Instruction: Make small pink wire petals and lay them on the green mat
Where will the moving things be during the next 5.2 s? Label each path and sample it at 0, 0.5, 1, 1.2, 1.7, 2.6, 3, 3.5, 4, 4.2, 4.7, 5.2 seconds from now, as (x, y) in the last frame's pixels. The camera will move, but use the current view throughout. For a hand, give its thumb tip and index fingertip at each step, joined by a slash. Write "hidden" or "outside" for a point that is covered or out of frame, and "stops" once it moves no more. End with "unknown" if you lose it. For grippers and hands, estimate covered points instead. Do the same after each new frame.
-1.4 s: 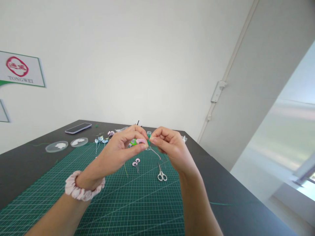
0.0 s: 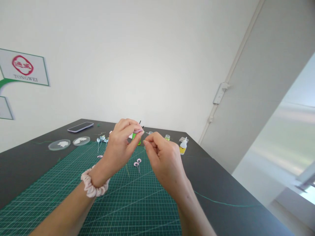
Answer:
pink petal on a wire stem: (139, 130) (145, 140) (139, 131) (136, 129) (138, 131) (142, 134) (136, 128) (136, 131) (144, 141) (143, 141) (134, 128) (135, 131)
long strand of green thread: (199, 194) (211, 197) (197, 182) (194, 188) (199, 193) (209, 198) (198, 189) (204, 195) (211, 198) (210, 197) (204, 193) (200, 190)
left hand: (141, 130)/(143, 136) (150, 141)/(150, 148) (144, 134)/(141, 140) (139, 129)/(138, 135) (140, 130)/(140, 137) (147, 136)/(147, 142) (139, 129)/(139, 134) (139, 130)/(140, 136) (149, 143)/(146, 150) (149, 144)/(143, 153) (139, 129)/(138, 136) (138, 130)/(137, 137)
right hand: (147, 141)/(146, 150) (158, 135)/(158, 142) (141, 140)/(146, 146) (134, 144)/(141, 150) (148, 140)/(148, 148) (149, 136)/(153, 142) (135, 143)/(142, 150) (152, 138)/(154, 147) (155, 135)/(157, 142) (151, 136)/(155, 143) (140, 144)/(146, 151) (146, 141)/(148, 150)

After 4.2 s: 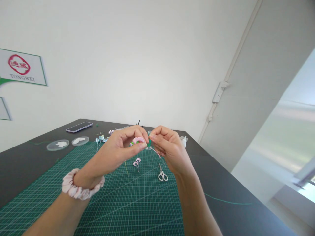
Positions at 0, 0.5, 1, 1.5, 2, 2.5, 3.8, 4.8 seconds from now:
pink petal on a wire stem: (139, 139) (131, 126) (132, 129) (140, 139) (135, 132) (132, 127) (139, 138) (131, 128)
long strand of green thread: (208, 195) (201, 191) (198, 188) (209, 195) (205, 192) (200, 190) (211, 199) (198, 187)
left hand: (146, 142)/(140, 151) (136, 127)/(134, 134) (135, 128)/(134, 135) (144, 140)/(143, 148) (141, 135)/(139, 141) (134, 127)/(135, 134) (142, 137)/(141, 145) (134, 128)/(134, 134)
right hand: (148, 134)/(152, 141) (137, 143)/(143, 150) (143, 140)/(145, 149) (154, 132)/(156, 140) (141, 139)/(146, 146) (139, 141)/(144, 150) (151, 134)/(155, 142) (137, 141)/(141, 149)

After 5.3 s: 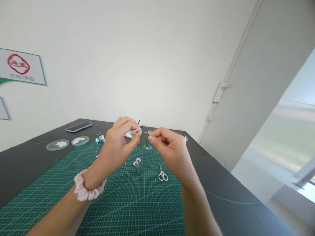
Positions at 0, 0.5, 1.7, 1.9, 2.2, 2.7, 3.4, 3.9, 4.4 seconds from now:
pink petal on a wire stem: (136, 131) (142, 138) (132, 127) (131, 127) (131, 127) (132, 130) (140, 137) (132, 127) (134, 131)
long strand of green thread: (210, 193) (209, 191) (198, 183) (198, 183) (195, 182) (202, 194) (214, 197) (195, 184) (204, 193)
left hand: (138, 130)/(139, 137) (146, 139)/(145, 147) (136, 129)/(135, 135) (135, 128)/(135, 134) (134, 127)/(134, 134) (135, 128)/(134, 136) (145, 139)/(145, 147) (136, 128)/(136, 134) (136, 130)/(137, 137)
right hand: (149, 138)/(151, 146) (150, 135)/(152, 142) (136, 141)/(142, 150) (136, 141)/(143, 149) (133, 140)/(141, 150) (145, 140)/(147, 149) (150, 135)/(153, 142) (136, 141)/(142, 148) (146, 137)/(147, 145)

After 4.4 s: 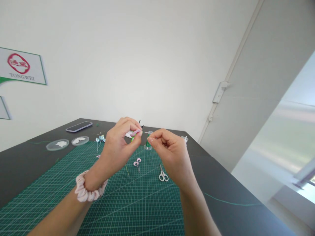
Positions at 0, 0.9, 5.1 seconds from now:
pink petal on a wire stem: (136, 132) (134, 128) (113, 163)
long strand of green thread: (208, 195) (205, 185) (175, 198)
left hand: (138, 131)/(139, 138) (142, 130)/(143, 132) (121, 163)/(118, 168)

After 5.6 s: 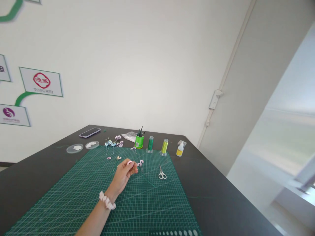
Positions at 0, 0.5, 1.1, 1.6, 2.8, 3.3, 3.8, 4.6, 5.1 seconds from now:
pink petal on a wire stem: (130, 163) (135, 168) (138, 180) (141, 185) (143, 195) (145, 202) (147, 216) (145, 203) (147, 204)
long strand of green thread: (172, 196) (175, 197) (186, 211) (191, 221) outside outside outside outside outside
left hand: (136, 162)/(134, 166) (143, 168)/(139, 174) (146, 182)/(142, 190) (150, 187)/(144, 195) (148, 196)/(149, 204) (147, 200)/(149, 211) (151, 213)/(155, 224) (148, 202)/(149, 214) (150, 202)/(150, 214)

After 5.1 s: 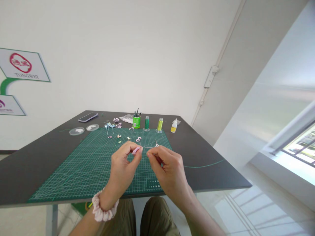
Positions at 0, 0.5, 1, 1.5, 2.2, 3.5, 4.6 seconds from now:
pink petal on a wire stem: (138, 149) (136, 152) (136, 150) (138, 149) (141, 155) (140, 155) (137, 158)
long strand of green thread: (188, 167) (199, 166) (190, 169) (189, 170) (205, 170) (195, 173) (193, 179)
left hand: (139, 148)/(140, 155) (139, 151)/(141, 157) (140, 150)/(141, 155) (140, 148)/(141, 155) (143, 153)/(145, 160) (142, 153)/(142, 163) (141, 158)/(143, 165)
right hand: (150, 153)/(148, 165) (148, 141)/(149, 148) (144, 152)/(148, 156) (148, 158)/(150, 167) (153, 145)/(155, 152) (153, 159)/(151, 171) (146, 162)/(149, 167)

